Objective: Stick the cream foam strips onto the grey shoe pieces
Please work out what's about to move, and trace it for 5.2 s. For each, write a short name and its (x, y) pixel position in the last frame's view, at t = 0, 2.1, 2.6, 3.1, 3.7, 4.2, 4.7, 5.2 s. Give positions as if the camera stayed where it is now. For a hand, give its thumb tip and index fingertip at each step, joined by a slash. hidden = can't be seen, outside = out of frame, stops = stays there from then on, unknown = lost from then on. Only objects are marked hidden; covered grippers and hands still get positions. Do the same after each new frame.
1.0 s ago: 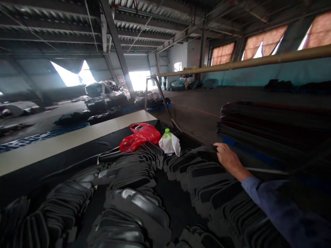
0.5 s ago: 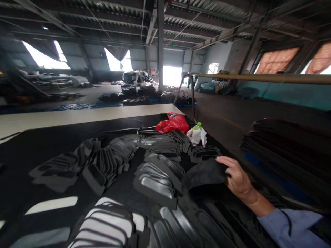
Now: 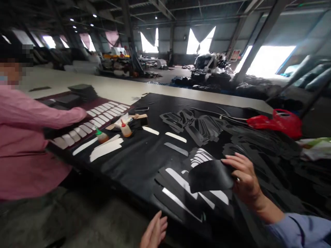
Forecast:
dark grey shoe piece: (209, 176) hidden hidden (122, 152) (132, 155) (132, 155) (122, 143) (94, 135)

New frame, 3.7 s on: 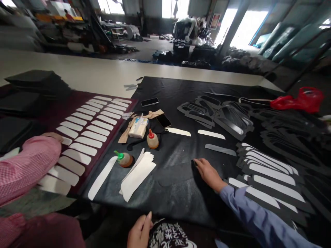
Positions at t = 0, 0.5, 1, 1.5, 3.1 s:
dark grey shoe piece: (175, 173) (175, 174) (176, 172) (146, 184) (106, 203)
left hand: (152, 215)/(151, 231) (151, 213)/(151, 229) (153, 205)/(153, 220) (137, 182)/(140, 178) unknown
right hand: (197, 167)/(193, 162) (194, 168)/(194, 165) (193, 162)/(192, 164) (142, 167)/(140, 165) (98, 176)/(101, 181)

